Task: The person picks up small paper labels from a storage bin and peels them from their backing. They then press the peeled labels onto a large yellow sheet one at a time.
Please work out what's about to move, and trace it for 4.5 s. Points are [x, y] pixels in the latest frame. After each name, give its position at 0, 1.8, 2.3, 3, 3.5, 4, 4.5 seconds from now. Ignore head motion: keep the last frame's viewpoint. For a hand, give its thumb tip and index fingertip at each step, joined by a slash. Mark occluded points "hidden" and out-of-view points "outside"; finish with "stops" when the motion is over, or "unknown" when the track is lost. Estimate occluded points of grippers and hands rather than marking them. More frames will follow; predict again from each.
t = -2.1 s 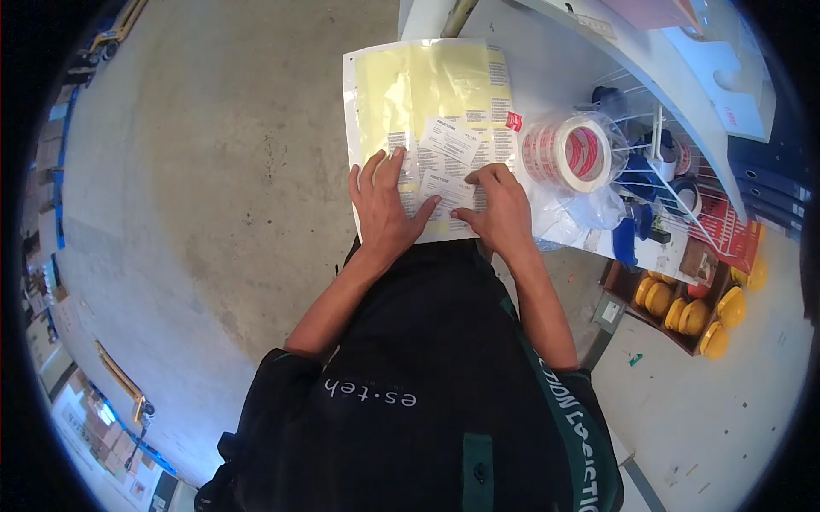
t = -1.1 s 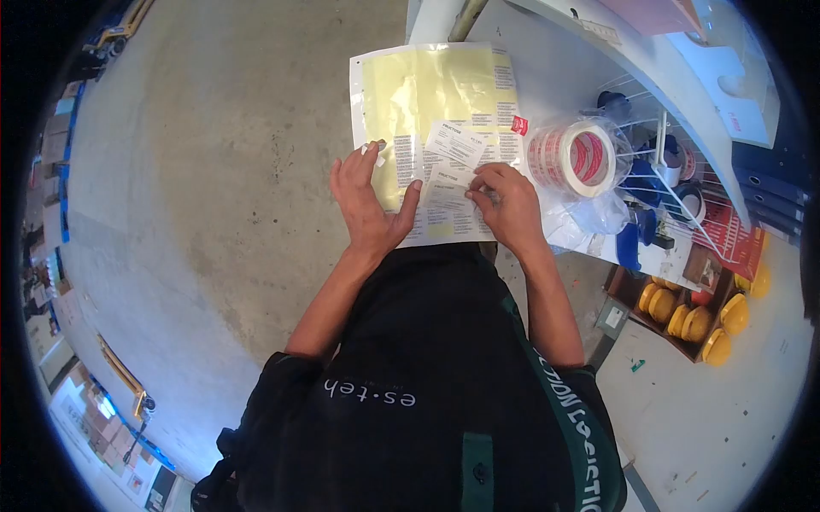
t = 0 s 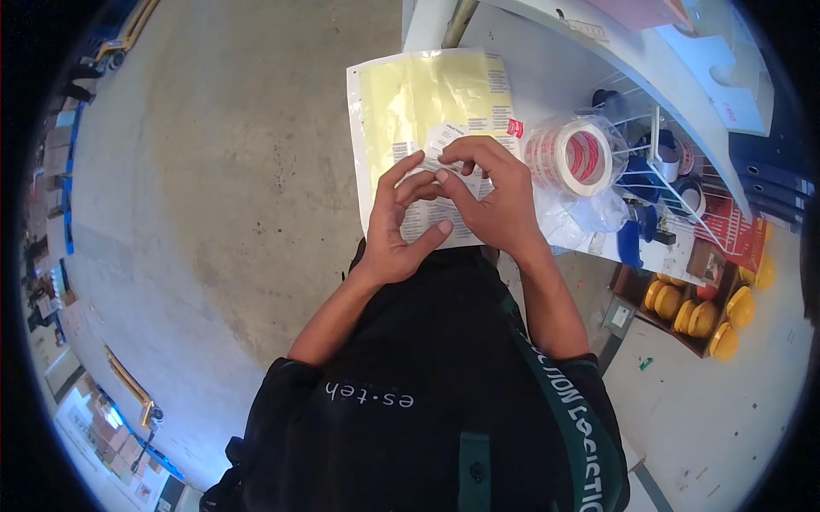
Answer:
left hand: [448, 224]/[413, 151] [429, 201]/[413, 148] stops
right hand: [446, 174]/[449, 158] [462, 199]/[469, 199] [455, 200]/[466, 202] [456, 200]/[464, 203] [452, 200]/[465, 203] [454, 200]/[480, 199] [467, 208]/[485, 198]

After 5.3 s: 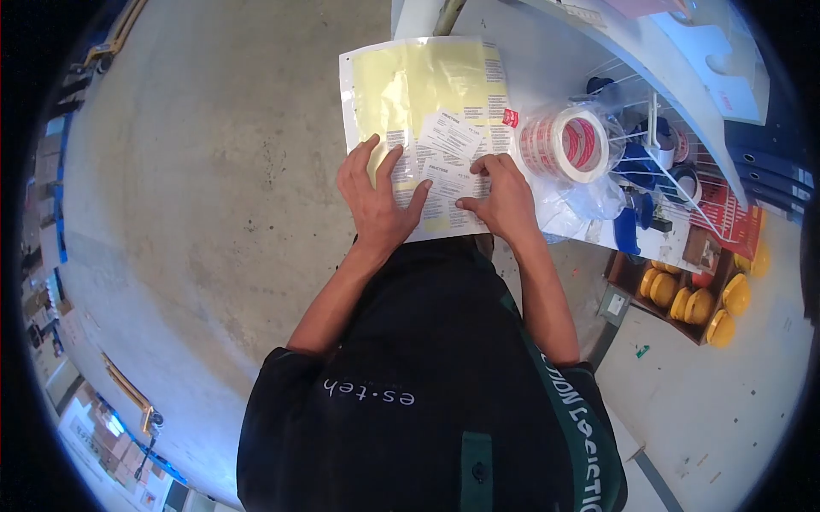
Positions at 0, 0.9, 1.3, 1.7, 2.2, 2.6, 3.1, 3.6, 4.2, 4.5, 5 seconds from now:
small white printed label: [450, 180] [458, 173] [449, 171] [448, 170] [458, 135] [451, 132] stops
left hand: [422, 184]/[398, 147] [395, 172]/[356, 146] [394, 167]/[355, 141] [387, 168]/[349, 143] [393, 171]/[358, 144] [428, 205]/[413, 160] [411, 198]/[406, 159] [411, 200]/[421, 179] [409, 206]/[426, 188] stops
right hand: [465, 203]/[478, 170] [469, 192]/[479, 171] [465, 183]/[469, 166] [468, 178]/[471, 169] [477, 143]/[483, 130] [449, 171]/[450, 160] [458, 191]/[460, 192] [444, 195]/[448, 202] [443, 195]/[450, 200] [440, 194]/[450, 199] [452, 199]/[475, 209]

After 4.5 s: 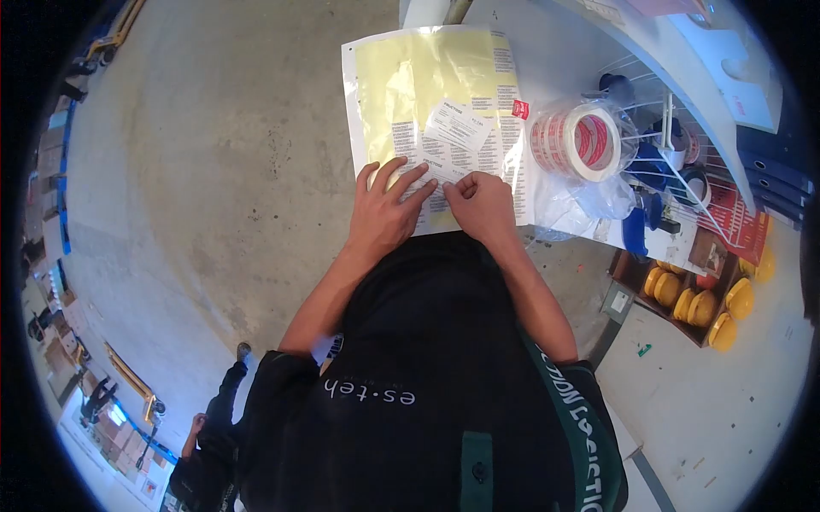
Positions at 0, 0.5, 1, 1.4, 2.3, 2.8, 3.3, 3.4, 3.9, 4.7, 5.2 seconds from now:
large yellow sticker sheet: [432, 123] [432, 123] [432, 123] [432, 123] [432, 123] [432, 123] [435, 129] [438, 127] [440, 130] [438, 144] [436, 143]
small white printed label: [443, 170] [443, 170] [449, 182] [451, 181] [470, 140] [458, 144] stops
small white printed label: hidden hidden hidden hidden [428, 186] [333, 177] [353, 175] [360, 174] [374, 166] [370, 168] [345, 149]
left hand: [414, 200]/[435, 184] [415, 200]/[435, 182] [424, 188]/[441, 152] [425, 186]/[442, 151] [412, 180]/[408, 153] [316, 161]/[324, 146] [370, 134]/[380, 136] [379, 132]/[388, 131] [390, 133]/[396, 131] [387, 136]/[393, 135] [353, 122]/[339, 121]
right hand: [447, 188]/[458, 194] [459, 193]/[483, 204] [456, 203]/[471, 174] [455, 199]/[471, 171] [499, 148]/[505, 141] [454, 150]/[455, 141] [426, 132]/[398, 110] [428, 131]/[403, 109] [425, 141]/[407, 119] [422, 141]/[417, 136] [460, 132]/[461, 123]

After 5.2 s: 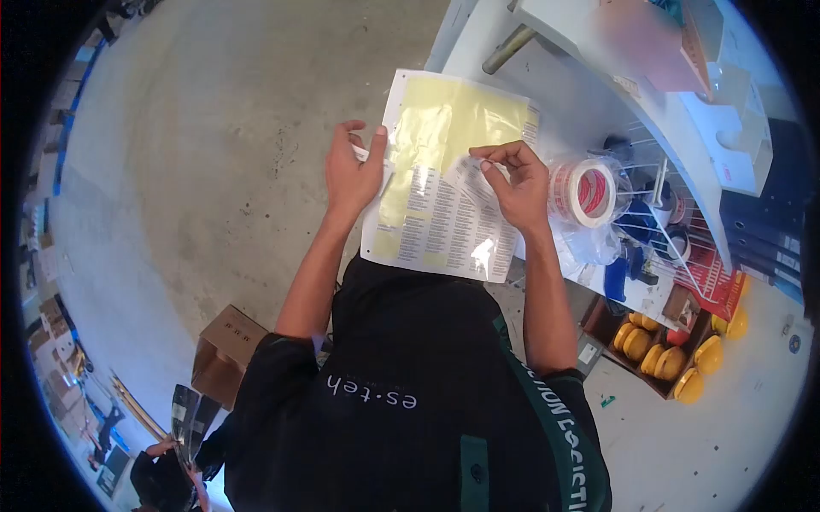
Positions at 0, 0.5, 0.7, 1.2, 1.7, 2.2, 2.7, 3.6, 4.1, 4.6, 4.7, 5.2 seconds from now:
small white printed label: [471, 178] [471, 178] [471, 178] [471, 178] [471, 178] [471, 178] [471, 178] [471, 178] [471, 178] [471, 178] [471, 178] [452, 170]
small white printed label: [372, 160] [428, 220] [421, 217] [458, 206] [467, 231] [475, 234] [472, 229] [466, 215] [465, 218] [433, 172] [430, 177] [432, 181]
left hand: [386, 136]/[371, 132] [443, 175]/[449, 173] [425, 184]/[436, 176] [452, 197]/[457, 179] [459, 239]/[483, 215] [462, 242]/[489, 215] [457, 244]/[482, 211] [458, 229]/[467, 191] [456, 226]/[464, 187] [455, 174]/[448, 148] [445, 180]/[441, 152] [439, 185]/[441, 162]
right hand: [482, 166]/[485, 158] [472, 206]/[481, 186] [488, 208]/[494, 188] [495, 229]/[503, 208] [488, 251]/[497, 214] [494, 252]/[501, 212] [490, 249]/[496, 206] [494, 244]/[514, 207] [473, 236]/[470, 227] [497, 207]/[502, 218] [496, 202]/[506, 206] [459, 192]/[480, 158]

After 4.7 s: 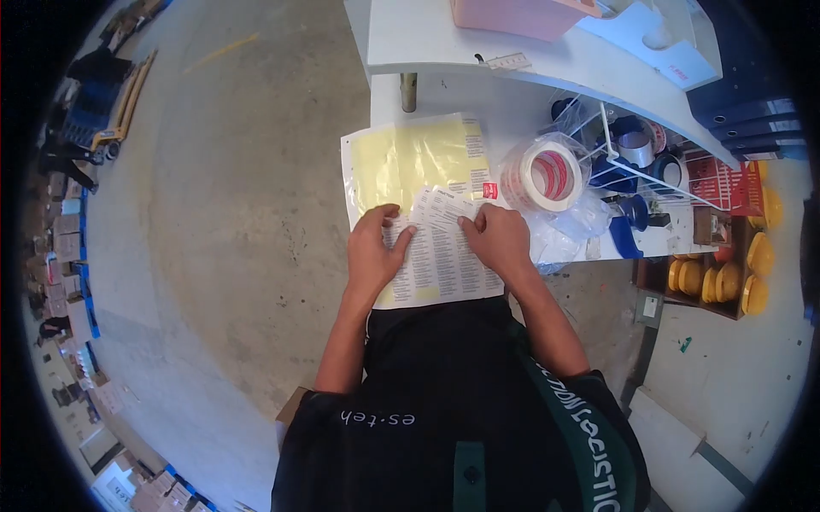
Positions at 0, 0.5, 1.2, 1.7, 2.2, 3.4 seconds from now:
small white printed label: [447, 207] [424, 211] hidden hidden hidden hidden
small white printed label: [396, 233] [400, 235] [442, 244] [439, 264] [461, 293] [448, 355]
left hand: [410, 229]/[396, 208] [408, 236]/[401, 216] [438, 231]/[453, 212] [442, 259]/[448, 235] [461, 273]/[465, 242] [451, 346]/[443, 319]
right hand: [465, 226]/[477, 226] [432, 231]/[436, 193] [435, 259]/[457, 217] [441, 308]/[436, 231] [489, 305]/[484, 251] [581, 267]/[565, 230]

